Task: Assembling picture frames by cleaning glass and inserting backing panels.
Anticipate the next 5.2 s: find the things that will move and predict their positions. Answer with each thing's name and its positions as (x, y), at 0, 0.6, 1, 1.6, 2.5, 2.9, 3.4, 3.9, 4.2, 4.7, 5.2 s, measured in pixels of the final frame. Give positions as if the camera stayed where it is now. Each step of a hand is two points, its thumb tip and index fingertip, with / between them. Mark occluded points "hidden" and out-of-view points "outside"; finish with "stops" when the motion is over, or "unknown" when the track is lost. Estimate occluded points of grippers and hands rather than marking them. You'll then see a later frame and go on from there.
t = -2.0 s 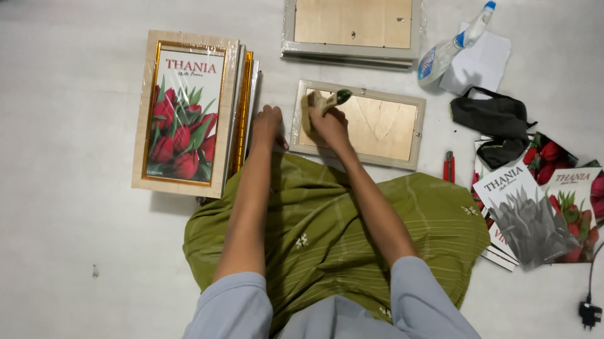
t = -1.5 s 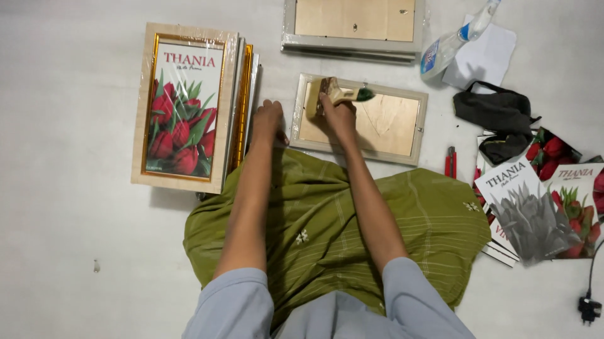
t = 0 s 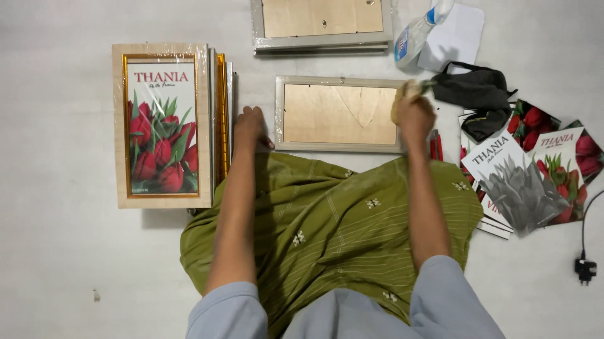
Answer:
wooden paintbrush with green tip: (411, 92) (377, 118) (357, 125) (421, 133) (434, 145) (426, 81) (364, 75) (301, 58) (281, 78) (279, 95) (275, 137)
left hand: (270, 146)/(258, 121) (264, 111)/(256, 116) (256, 109)/(255, 116) (259, 111)/(257, 117) (261, 112)/(259, 117) (261, 110)/(258, 115) (258, 109)/(256, 114) (257, 110)/(255, 115) stops
right hand: (400, 101)/(403, 105) (358, 123)/(365, 140) (358, 128)/(350, 131) (402, 137)/(406, 147) (416, 147)/(417, 158) (412, 87)/(415, 97) (356, 82)/(359, 91) (287, 72)/(294, 78) (267, 81)/(277, 90) (271, 102)/(276, 109) (268, 143)/(279, 151)

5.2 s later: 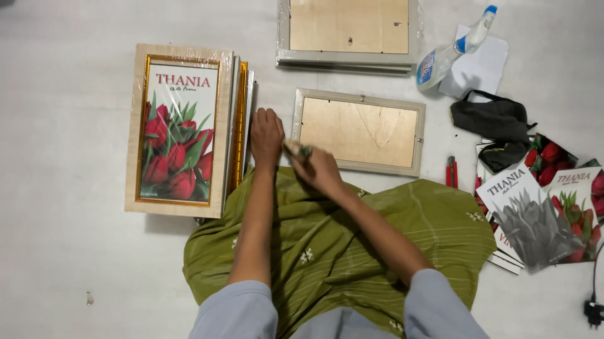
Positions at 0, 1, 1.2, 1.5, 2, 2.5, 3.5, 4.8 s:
wooden paintbrush with green tip: (296, 150) (340, 149) (343, 147) (447, 139) (345, 124) (419, 124) (382, 104) (433, 112)
right hand: (290, 155)/(299, 163) (328, 156)/(333, 163) (322, 150)/(331, 168) (426, 138)/(427, 154) (323, 129)/(332, 141) (411, 127)/(410, 128) (365, 108)/(367, 114) (427, 107)/(430, 98)

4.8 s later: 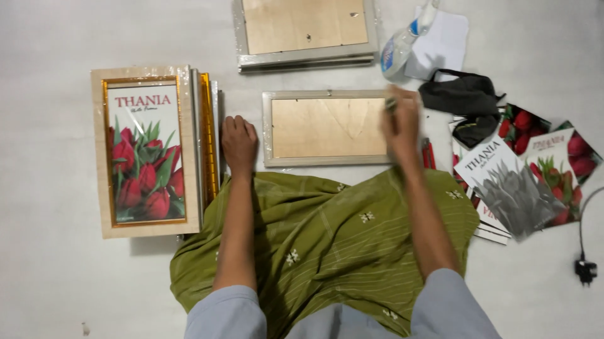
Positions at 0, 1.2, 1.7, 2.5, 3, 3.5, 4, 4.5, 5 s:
wooden paintbrush with green tip: (391, 104) (433, 132) stops
black picture frame with wooden backing: (329, 127) (326, 129) (322, 126) (316, 130) stops
clear spray bottle with blue nozzle: (402, 43) (402, 43) (402, 43) (402, 43) (402, 43) (402, 43) (399, 86) (356, 196) (427, 149)
left hand: (245, 124)/(244, 128) (256, 117)/(246, 131) (272, 116)/(248, 120) (245, 145)/(239, 126) (256, 151)/(251, 141) (239, 130)/(239, 142) stops
right hand: (391, 98)/(392, 88) (376, 117)/(391, 119) (374, 116)/(386, 111) (391, 131)/(394, 125) (379, 145)/(387, 130) (391, 70)/(416, 54) (407, 56)/(406, 46) (327, 182)/(331, 172) (411, 126)/(421, 120)

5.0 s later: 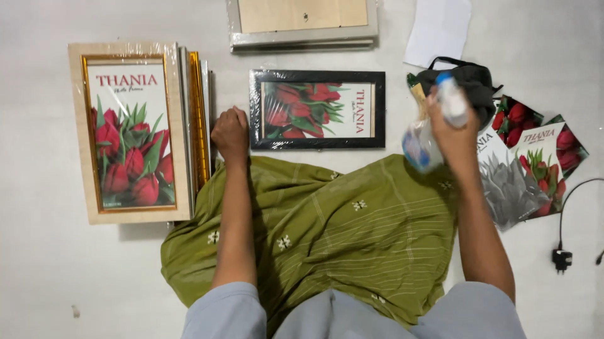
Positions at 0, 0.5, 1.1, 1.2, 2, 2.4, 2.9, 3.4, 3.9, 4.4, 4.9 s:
clear spray bottle with blue nozzle: (432, 130) (398, 30) (409, 28) stops
dark gray and yellow cloth: (470, 87) (470, 87) (470, 87) (464, 78) (463, 75) (465, 127) (374, 154) (359, 181) (340, 210) (286, 203) (311, 95)
left hand: (235, 111)/(238, 123) (234, 108)/(237, 120) (237, 106)/(239, 121) (237, 107)/(240, 121) (237, 103)/(239, 118) (234, 103)/(236, 118) (354, 174)/(349, 146) (306, 183)/(299, 169) (292, 185)/(284, 173) (312, 163)/(314, 142) (352, 132)/(356, 113)
right hand: (418, 106)/(428, 99) (395, 10)/(406, 10) (465, 105)/(471, 89) (457, 107)/(462, 90) (487, 72)/(485, 74) (505, 79)/(491, 81) (402, 131)/(399, 118) (422, 165)/(402, 168) (408, 169)/(387, 163) (376, 120)/(361, 124) (417, 101)/(421, 104)

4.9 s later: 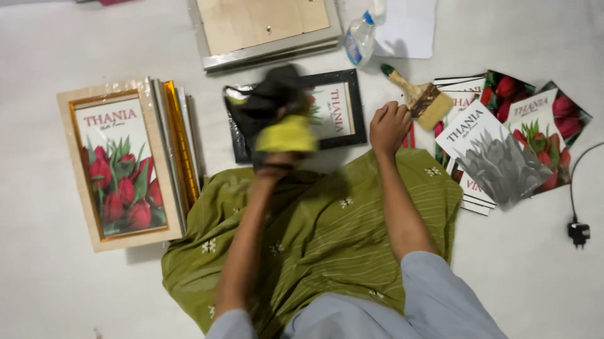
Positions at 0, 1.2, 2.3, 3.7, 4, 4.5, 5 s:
dark gray and yellow cloth: (273, 115) (319, 113) (314, 109) (271, 100) (234, 126) (299, 116) (233, 128)
left hand: (321, 145)/(324, 126) (352, 124)/(356, 102) (353, 114)/(356, 92) (293, 95)/(286, 73) (257, 128)/(243, 109) (339, 119)/(342, 103) (254, 133)/(245, 114)
right hand: (384, 107)/(388, 109) (380, 105)/(383, 106) (368, 113)/(378, 107) (358, 111)/(378, 111) (358, 111)/(378, 112) (358, 107)/(378, 111) (355, 106)/(376, 110)

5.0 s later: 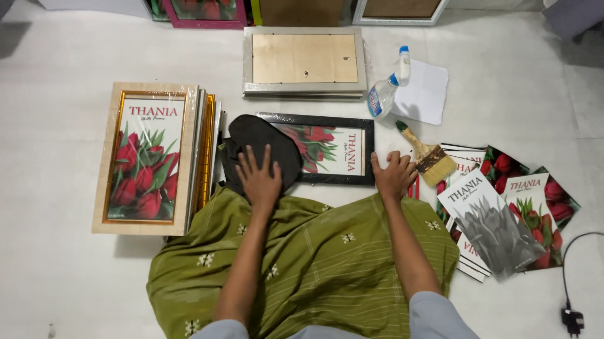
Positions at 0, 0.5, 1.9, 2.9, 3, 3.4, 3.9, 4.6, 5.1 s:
dark gray and yellow cloth: (260, 155) (302, 133) (278, 141) (345, 153) (342, 151) (267, 144) (335, 159) (306, 147) (273, 153)
left hand: (278, 163)/(274, 145) (332, 140)/(333, 121) (284, 125)/(277, 106) (370, 140)/(367, 120) (362, 133)/(360, 114) (269, 133)/(261, 115) (357, 161)/(358, 140) (330, 137)/(326, 115) (282, 146)/(277, 127)
right hand: (371, 153)/(390, 159) (372, 153)/(391, 160) (372, 153)/(390, 159) (386, 153)/(391, 156) (386, 153)/(390, 155) (382, 152)/(388, 158) stops

